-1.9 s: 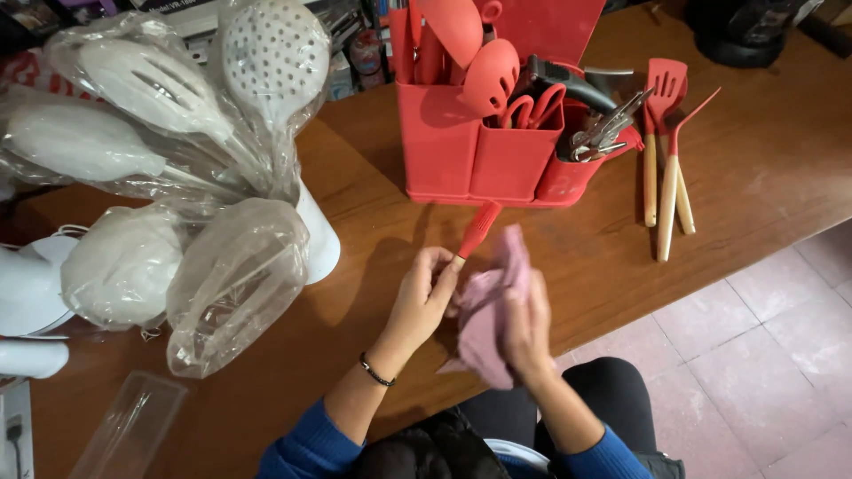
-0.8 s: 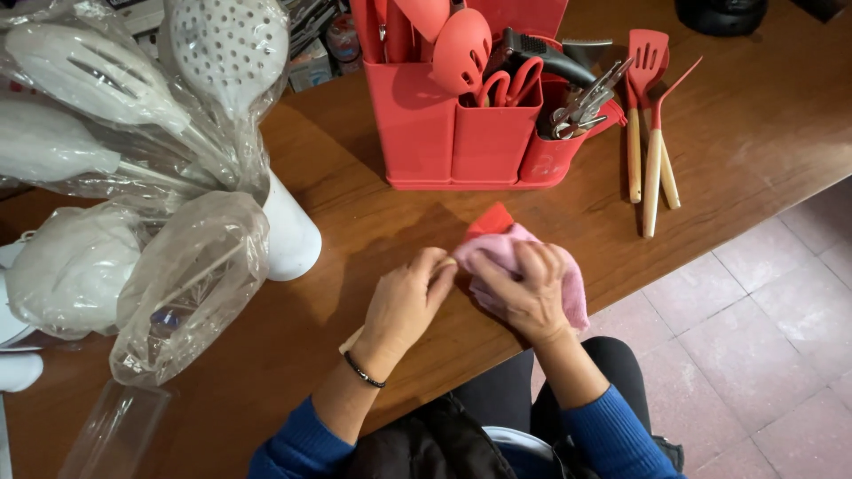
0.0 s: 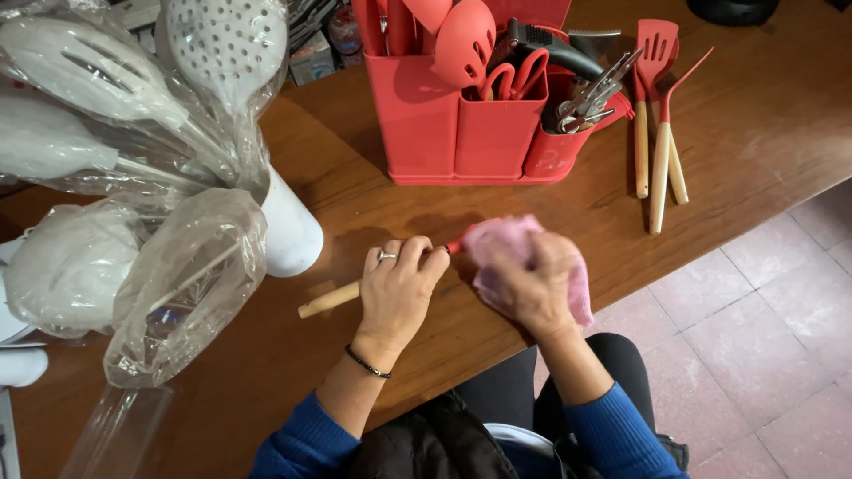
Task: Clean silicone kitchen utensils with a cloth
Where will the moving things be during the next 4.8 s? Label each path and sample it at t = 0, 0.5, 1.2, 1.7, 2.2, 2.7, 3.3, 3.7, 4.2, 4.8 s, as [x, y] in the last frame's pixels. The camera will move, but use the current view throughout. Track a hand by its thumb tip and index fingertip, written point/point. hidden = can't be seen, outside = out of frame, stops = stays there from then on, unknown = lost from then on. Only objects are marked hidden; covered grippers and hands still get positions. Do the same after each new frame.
red silicone basting brush with wooden handle: [415, 263] [415, 259] [443, 273] [463, 284] [451, 291] [447, 280] [460, 281] [464, 283] [476, 273] [420, 232]
pink cloth: [527, 269] [527, 260] [525, 239] stops
left hand: [440, 251]/[436, 261] [442, 244]/[429, 258] [464, 266]/[463, 265] [475, 288]/[471, 271] [467, 285]/[467, 276] [459, 279]/[466, 270] [466, 286]/[470, 272] [467, 283]/[474, 285] [465, 286]/[467, 279] [400, 255]/[404, 232]
right hand: [498, 255]/[489, 232] [495, 255]/[497, 238] [503, 242]/[487, 260] [515, 249]/[496, 269] [562, 236]/[539, 252] [566, 234]/[544, 283] [542, 248]/[510, 285] [506, 269]/[484, 245] [523, 248]/[516, 243] [501, 191]/[476, 199]

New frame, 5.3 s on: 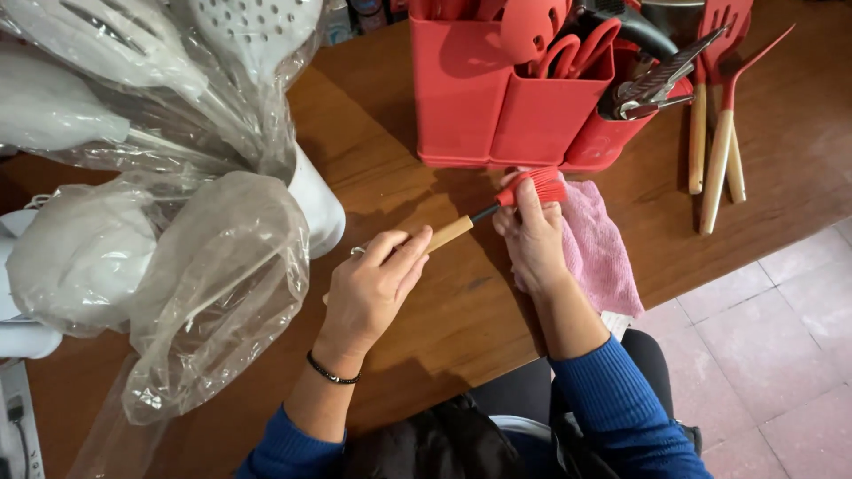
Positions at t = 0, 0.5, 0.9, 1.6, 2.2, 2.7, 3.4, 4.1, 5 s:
red silicone basting brush with wooden handle: [450, 232] [451, 233] [450, 233] [446, 230] [459, 227] [458, 225] [491, 227] [493, 221] [498, 226]
left hand: [427, 251]/[433, 233] [425, 252]/[434, 234] [423, 251]/[434, 233] [428, 247]/[432, 225] [431, 260]/[417, 238] [428, 253]/[415, 234] [433, 263]/[436, 290] [448, 271]/[429, 264] [459, 273]/[462, 292]
right hand: [528, 178]/[505, 179] [525, 187]/[507, 186] [519, 189]/[503, 189] [503, 199]/[490, 188] [525, 186]/[514, 178] [515, 189]/[507, 182] [563, 170]/[524, 163] [552, 175]/[521, 169] [533, 179]/[497, 182]

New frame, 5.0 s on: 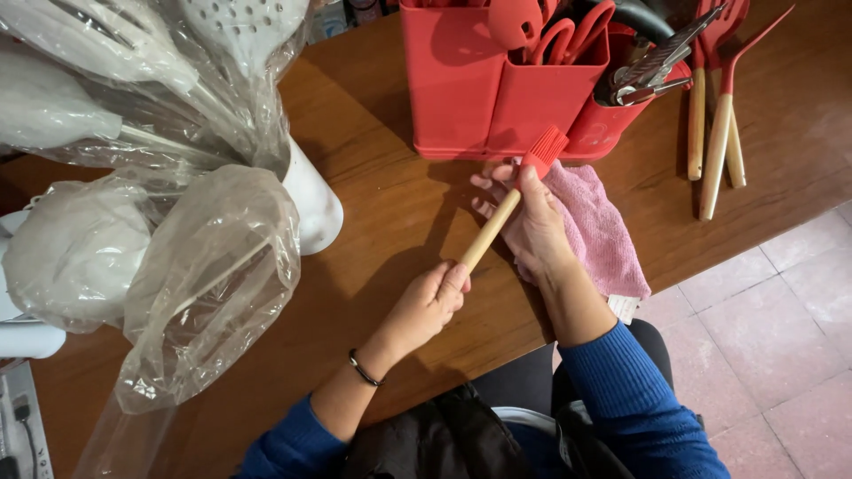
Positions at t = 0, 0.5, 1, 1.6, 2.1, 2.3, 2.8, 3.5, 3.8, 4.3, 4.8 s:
red silicone basting brush with wooden handle: [499, 218] [477, 206] [478, 203] [496, 207] [502, 213] [479, 205] [533, 259] [525, 224] [465, 245] [378, 290] [361, 301]
pink cloth: [592, 229] [592, 229] [567, 234] [455, 274] [461, 281] [495, 279] [613, 224] [473, 271] [483, 264] [490, 263] [398, 209]
left hand: [462, 266]/[465, 285] [445, 253]/[465, 270] [446, 252]/[468, 270] [452, 271]/[460, 283] [452, 283]/[457, 274] [451, 277]/[454, 261] [485, 299]/[477, 272] [463, 279]/[466, 257] [442, 281]/[439, 239] [375, 303]/[381, 271] [385, 300]/[386, 308]
right hand: [533, 171]/[497, 175] [565, 185]/[559, 152] [570, 232]/[578, 198] [467, 262]/[471, 228] [471, 267]/[473, 234] [498, 243]/[491, 225] [649, 210]/[635, 200] [474, 272]/[476, 251] [468, 271]/[487, 233] [468, 274]/[480, 240] [360, 214]/[363, 160]

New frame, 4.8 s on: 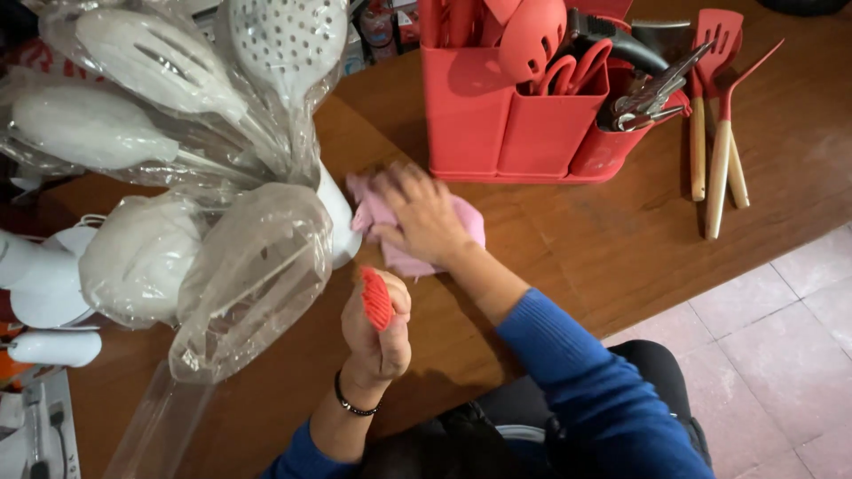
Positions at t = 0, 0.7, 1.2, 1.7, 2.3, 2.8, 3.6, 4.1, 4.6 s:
red silicone basting brush with wooden handle: [379, 309] [427, 280] [476, 280] [456, 245] [483, 236] [505, 243] [505, 270] [730, 164] [716, 94]
pink cloth: [413, 226] [615, 306] [539, 289] [512, 354] [578, 260] stops
left hand: [402, 308]/[402, 316] [410, 241]/[450, 251] [476, 224]/[509, 226] [449, 198]/[474, 208] [466, 208]/[506, 194] [485, 219]/[484, 192] [506, 245]/[498, 224] [541, 280]/[540, 254] [521, 267]/[515, 265]
right hand: [376, 232]/[380, 181] [611, 315]/[603, 281] [525, 310]/[521, 267] [464, 393]/[439, 369] [501, 318]/[500, 269] [553, 301]/[565, 272] [546, 326]/[529, 303] [688, 236]/[711, 228] [703, 144]/[711, 135]

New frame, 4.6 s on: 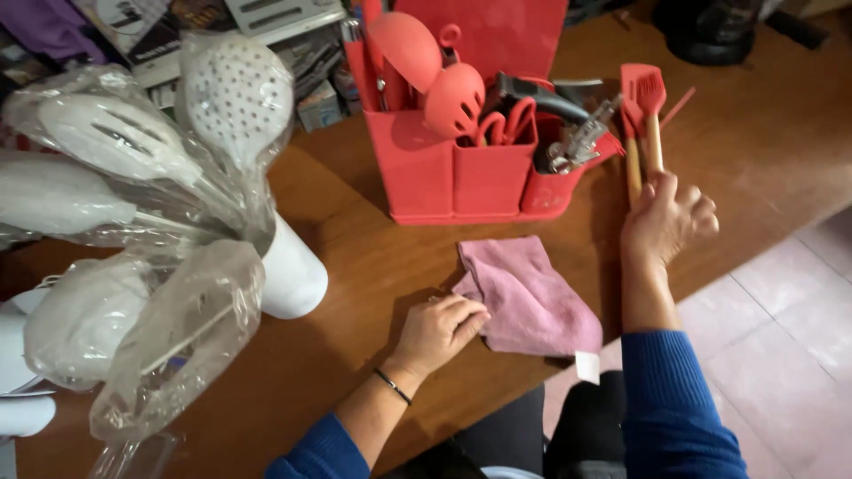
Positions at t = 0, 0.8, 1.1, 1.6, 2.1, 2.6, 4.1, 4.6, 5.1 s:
red silicone basting brush with wooden handle: [654, 144] [656, 177] stops
pink cloth: [527, 298] [527, 298] [527, 298] [527, 298] [527, 298] [561, 315] [562, 275] [523, 264] [521, 277]
red slotted spoon with wooden handle: [455, 104] [455, 104] [462, 114] [469, 89] [559, 167] [500, 357] [449, 293] [468, 326] [469, 340]
left hand: [487, 316]/[482, 314] [450, 219]/[433, 194] [443, 131]/[433, 116] [436, 91]/[435, 83] [463, 184]/[458, 180] [420, 326]/[422, 312] [421, 328]/[424, 323] [449, 349]/[437, 334] [452, 352]/[432, 336]
right hand: [649, 188]/[655, 180] [595, 216]/[596, 208] [595, 219]/[596, 210] [593, 219]/[592, 210] [601, 220]/[598, 209] [491, 331]/[503, 270] [557, 278]/[567, 257] [477, 304]/[489, 283] [494, 295]/[511, 275]

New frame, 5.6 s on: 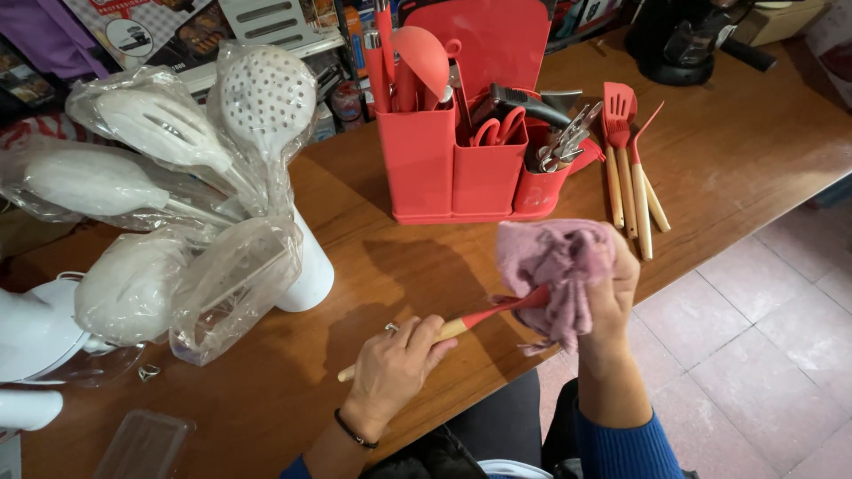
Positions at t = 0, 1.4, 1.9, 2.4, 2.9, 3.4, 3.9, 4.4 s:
pink cloth: [556, 273] [497, 303] [524, 257] [519, 250] [467, 280] [479, 274] [451, 270] [493, 271]
red slotted spoon with wooden handle: [477, 318] [447, 286] [454, 276] [459, 285] [446, 274] [440, 271] [443, 277] [453, 280]
left hand: [455, 342]/[437, 325] [430, 336]/[417, 311] [428, 321]/[453, 307] [438, 331]/[446, 297] [429, 330]/[433, 297] [425, 323]/[432, 292] [428, 326]/[436, 297] [433, 328]/[440, 300]
right hand: [584, 246]/[559, 240] [519, 258]/[529, 235] [523, 277]/[562, 231] [488, 262]/[489, 223] [476, 292]/[457, 261] [494, 291]/[489, 258] [452, 300]/[440, 267] [459, 286]/[449, 269]

